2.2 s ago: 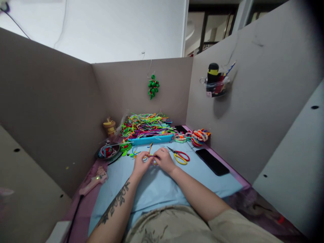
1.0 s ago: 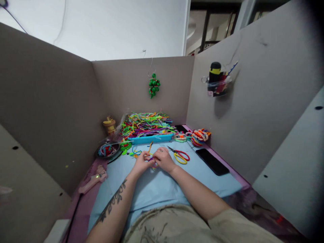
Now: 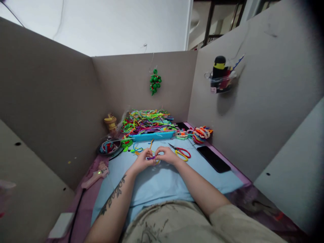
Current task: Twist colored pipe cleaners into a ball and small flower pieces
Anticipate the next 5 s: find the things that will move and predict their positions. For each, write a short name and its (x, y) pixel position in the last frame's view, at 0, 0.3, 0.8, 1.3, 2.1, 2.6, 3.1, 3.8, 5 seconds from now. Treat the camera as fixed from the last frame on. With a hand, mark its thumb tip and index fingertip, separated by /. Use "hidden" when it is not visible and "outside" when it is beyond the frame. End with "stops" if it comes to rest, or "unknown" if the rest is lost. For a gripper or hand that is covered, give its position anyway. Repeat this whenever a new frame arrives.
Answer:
purple, pink and yellow pipe cleaner ball: (153, 161) (154, 160) (154, 158) (154, 158) (151, 163) (154, 148) (152, 148) (151, 144) (153, 144)
left hand: (157, 161)/(152, 156) (156, 161)/(152, 156) (157, 158)/(154, 155) (153, 152)/(152, 155) (151, 151)/(153, 152) (147, 149)/(149, 150) (145, 150)/(145, 150) (146, 148)/(146, 149) (150, 150)/(150, 150)
right hand: (155, 158)/(155, 157) (154, 158)/(155, 157) (154, 155)/(156, 155) (156, 149)/(155, 151) (155, 157)/(156, 157) (160, 147)/(161, 146) (159, 148)/(159, 147) (155, 151)/(155, 149) (155, 150)/(156, 148)

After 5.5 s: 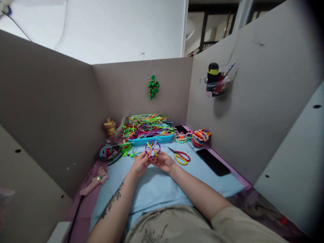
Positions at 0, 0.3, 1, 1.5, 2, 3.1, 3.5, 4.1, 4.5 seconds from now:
purple, pink and yellow pipe cleaner ball: (153, 149) (153, 150) (153, 149) (151, 149) (154, 156) (155, 158) (156, 157) (154, 160) (153, 161)

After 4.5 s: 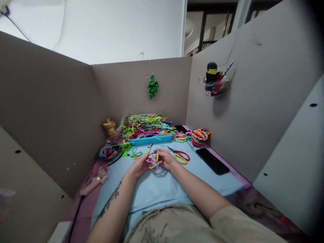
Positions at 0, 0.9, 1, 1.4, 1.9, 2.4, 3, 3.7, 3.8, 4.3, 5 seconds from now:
purple, pink and yellow pipe cleaner ball: (153, 161) (153, 161) (153, 161) (153, 160) (155, 156) (153, 152) (150, 150) (150, 150) (150, 149) (152, 151) (147, 167)
left hand: (149, 155)/(151, 158) (149, 157)/(151, 159) (149, 157)/(150, 160) (148, 155)/(151, 156) (148, 154)/(151, 154) (150, 156)/(148, 156) (149, 155)/(148, 153) (150, 157)/(151, 153) (151, 158)/(151, 153) (148, 154)/(148, 155) (139, 156)/(141, 155)
right hand: (157, 151)/(155, 152) (156, 152)/(155, 152) (156, 152)/(155, 152) (157, 151)/(155, 151) (159, 148)/(158, 148) (160, 147)/(157, 146) (156, 152)/(156, 152) (153, 157)/(154, 156) (154, 156)/(155, 156) (160, 147)/(156, 149) (158, 159)/(155, 157)

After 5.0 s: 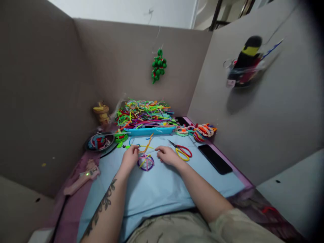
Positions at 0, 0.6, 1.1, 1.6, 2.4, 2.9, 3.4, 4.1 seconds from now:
pale yellow pipe cleaner: hidden hidden hidden hidden (135, 103) (134, 102) (135, 84) (137, 122)
left hand: (136, 151)/(139, 148) (138, 159)/(142, 160) unknown
right hand: (159, 154)/(154, 152) (155, 157)/(151, 156) (156, 157)/(152, 157) (156, 151)/(151, 150) (139, 106)/(136, 105) (138, 98)/(136, 96) (139, 80)/(138, 78) (140, 123)/(137, 122)

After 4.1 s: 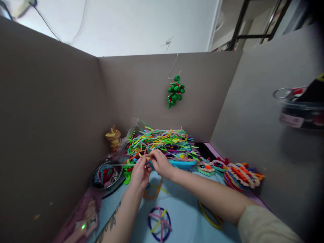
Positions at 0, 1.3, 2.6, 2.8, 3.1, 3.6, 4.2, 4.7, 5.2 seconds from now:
pale yellow pipe cleaner: (149, 158) (147, 167) outside outside (163, 240) (169, 221) (155, 218) (161, 229) (184, 222)
left hand: (147, 155)/(148, 154) (117, 190)/(119, 191) outside outside outside outside/(138, 241) outside (110, 242)/outside (171, 224)/(169, 221)
right hand: (153, 159)/(149, 158) (167, 157)/(160, 153) (175, 242)/(171, 230) outside/(174, 230) (189, 230)/(181, 225) (193, 212)/(186, 207) (196, 209)/(190, 206) (210, 212)/(206, 215) (193, 221)/(185, 205)

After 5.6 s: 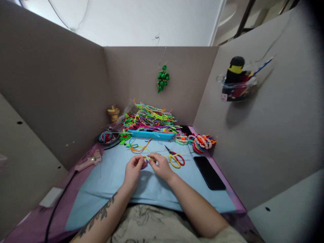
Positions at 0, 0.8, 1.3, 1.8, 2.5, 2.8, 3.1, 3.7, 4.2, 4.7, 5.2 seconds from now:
purple, pink and yellow pipe cleaner ball: (144, 163) (144, 163) (144, 163) (144, 163) (140, 161) (143, 152) (143, 154) (144, 155) (145, 158) (146, 160) (143, 154)
pale yellow pipe cleaner: (151, 159) (148, 163) (149, 163) (147, 164) (165, 155) (164, 153) stops
left hand: (144, 158)/(144, 158) (143, 165)/(143, 167) (139, 163)/(140, 165) (142, 165)/(143, 166) (141, 158)/(140, 154) (143, 154)/(142, 148) (142, 156)/(141, 150) (142, 157)/(142, 150) (143, 157)/(144, 151) stops
right hand: (150, 160)/(147, 156) (149, 163)/(147, 165) (150, 163)/(148, 165) (148, 165)/(145, 165) (145, 163)/(143, 164) (150, 158)/(147, 158) (151, 157)/(149, 157) (150, 157)/(149, 157) (150, 158)/(148, 156) (151, 157)/(149, 158) (151, 157)/(150, 158)

